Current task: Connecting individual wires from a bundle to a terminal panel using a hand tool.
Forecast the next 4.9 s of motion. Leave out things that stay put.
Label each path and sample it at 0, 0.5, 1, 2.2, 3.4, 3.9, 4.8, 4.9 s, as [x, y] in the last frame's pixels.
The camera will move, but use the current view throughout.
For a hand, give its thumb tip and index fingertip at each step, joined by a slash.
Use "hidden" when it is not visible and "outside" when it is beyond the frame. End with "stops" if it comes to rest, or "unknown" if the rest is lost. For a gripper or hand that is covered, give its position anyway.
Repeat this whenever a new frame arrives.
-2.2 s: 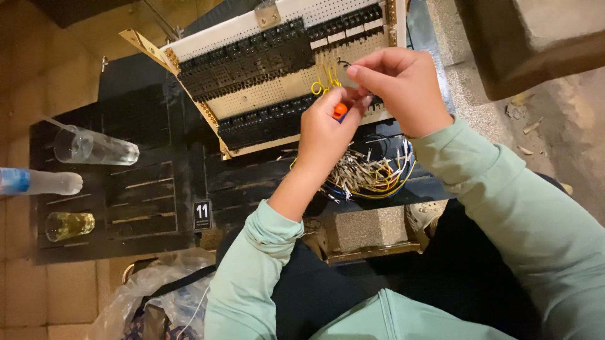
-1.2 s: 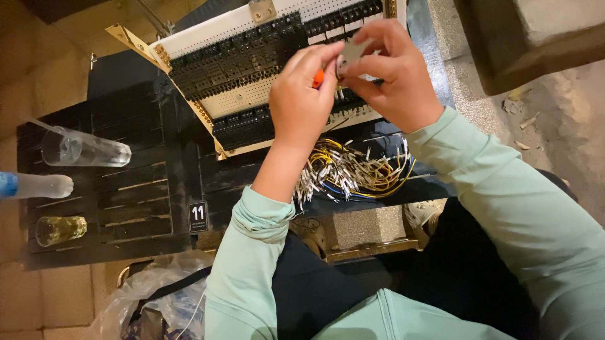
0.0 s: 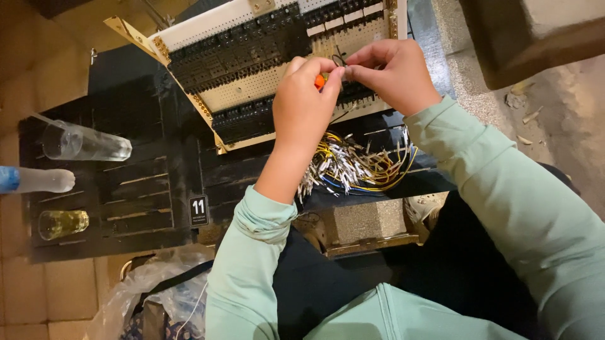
orange and blue screwdriver: [320, 83] [295, 114] [283, 109] [358, 136] [352, 138] [353, 136] [352, 132] [350, 126]
left hand: [340, 71]/[338, 76] [346, 78]/[339, 81] [292, 103]/[288, 66] [376, 156]/[392, 157] [354, 149]/[378, 158] [356, 152]/[379, 162] [354, 154]/[377, 155] [355, 163]/[374, 153]
right hand: [341, 71]/[349, 66] [355, 74]/[348, 74] [346, 76]/[345, 72] [347, 80]/[356, 86] [351, 77]/[348, 80] stops

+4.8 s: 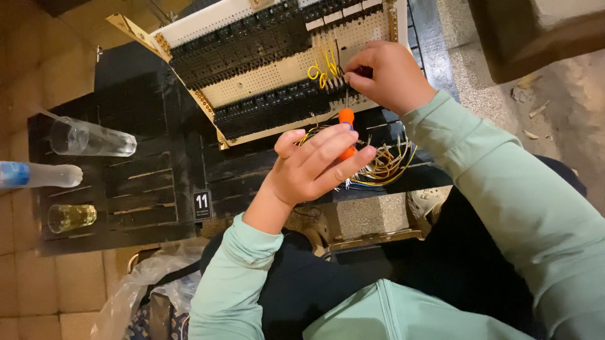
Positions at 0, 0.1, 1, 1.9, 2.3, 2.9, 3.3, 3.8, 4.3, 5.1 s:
orange and blue screwdriver: [347, 127] [345, 121] [347, 120] [278, 127] [227, 190] [236, 200] [287, 152] [281, 142] [285, 141] [329, 152]
bundle of colored wires: [376, 164] [376, 164] [376, 164] [333, 165] [334, 162] [344, 163] [338, 166] [335, 166] [334, 164] [359, 160]
left hand: [350, 149]/[372, 150] [351, 157]/[369, 147] [356, 151]/[380, 147] [289, 129]/[292, 121] [303, 164]/[300, 155] [320, 167]/[310, 167] [311, 153]/[307, 155] [302, 144]/[302, 143] [295, 137]/[288, 141] [351, 137]/[349, 138]
right hand: [349, 74]/[346, 73] [347, 74]/[346, 74] [347, 74]/[345, 72] [315, 151]/[318, 148] [330, 117]/[328, 116] [338, 131]/[335, 126] [324, 146]/[317, 138] [336, 145]/[332, 138] [332, 141]/[326, 132] [346, 92]/[345, 85]

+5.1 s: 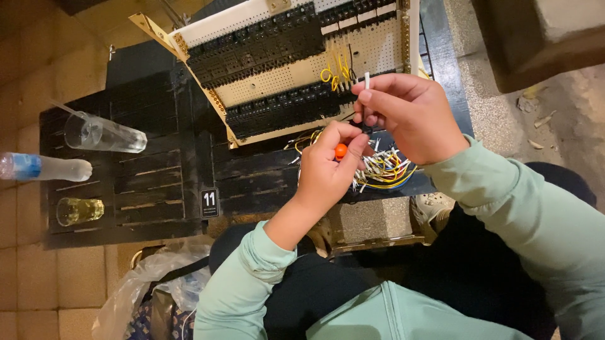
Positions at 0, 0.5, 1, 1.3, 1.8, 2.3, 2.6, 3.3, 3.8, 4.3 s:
orange and blue screwdriver: [340, 152] [339, 150] [336, 137] [313, 122] [338, 52] [351, 47] [363, 55] [350, 47] [355, 39] hidden
short black wire: [364, 109] [370, 101] [364, 82] [372, 71] [360, 69] [358, 62] [357, 63] [356, 66] hidden hidden
left hand: [363, 138]/[360, 139] [361, 139]/[364, 131] [353, 146]/[333, 93] [330, 118]/[306, 71] [352, 66]/[344, 59] [362, 65]/[362, 52] [368, 61]/[392, 47] [344, 62]/[350, 12] [359, 48]/[383, 23] [347, 66]/[376, 30]
right hand: [360, 94]/[358, 87] [377, 71]/[365, 70] [367, 51]/[359, 48] [359, 55]/[360, 56] [355, 50]/[353, 54] [353, 44]/[352, 45] [353, 45]/[356, 46] [353, 43]/[353, 44] [358, 51]/[361, 52] [358, 44]/[376, 38]

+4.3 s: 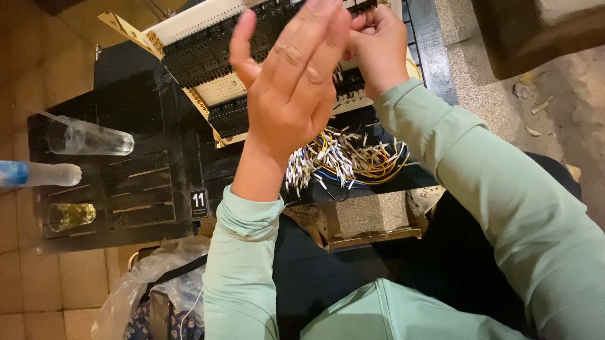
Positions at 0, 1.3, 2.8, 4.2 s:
orange and blue screwdriver: hidden [257, 81] [315, 90] [302, 72]
short black wire: hidden [342, 62] [337, 55] [336, 42]
left hand: [317, 61]/[344, 20] [252, 77]/[263, 51] [333, 77]/[333, 67] [328, 48]/[330, 63]
right hand: [340, 35]/[357, 27] [341, 82]/[338, 77] [348, 58]/[349, 28] [336, 51]/[340, 56]

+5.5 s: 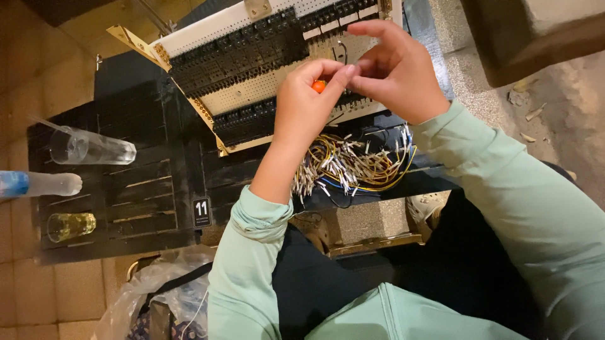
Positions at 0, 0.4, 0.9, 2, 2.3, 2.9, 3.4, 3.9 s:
orange and blue screwdriver: [319, 87] [322, 92] [305, 81] [323, 90] [321, 89] [317, 86] [323, 91] [315, 84]
short black wire: [345, 56] [341, 66] [330, 38] [348, 60] [349, 61] [341, 47] [332, 56] [339, 57]
left hand: [352, 68]/[352, 78] [344, 76]/[347, 55] [331, 61]/[336, 54] [342, 76]/[341, 76] [345, 76]/[341, 73] [335, 66]/[336, 77] [342, 69]/[338, 74] [335, 69]/[337, 72]
right hand: [345, 77]/[350, 34] [352, 80]/[348, 40] [355, 31]/[344, 20] [347, 77]/[351, 71] [354, 72]/[350, 67] [357, 53]/[350, 45] [337, 41]/[333, 41] [345, 49]/[340, 46]

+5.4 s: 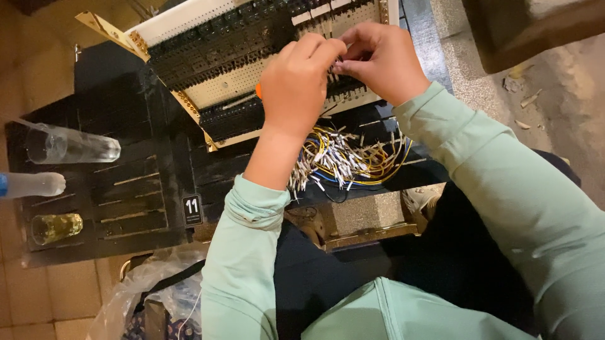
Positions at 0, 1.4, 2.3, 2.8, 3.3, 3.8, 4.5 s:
orange and blue screwdriver: [261, 91] [281, 66] [299, 82] [274, 117] [270, 114] [270, 115] [275, 102]
left hand: [317, 63]/[338, 52] [299, 53]/[303, 17] [315, 66]/[325, 42] [353, 68]/[329, 56] [339, 71]/[334, 62] [339, 71]/[334, 60] [282, 93]/[270, 56]
right hand: [332, 68]/[340, 51] [339, 64]/[341, 57] [346, 69]/[343, 65] [356, 68]/[344, 62] [346, 65]/[339, 62] stops

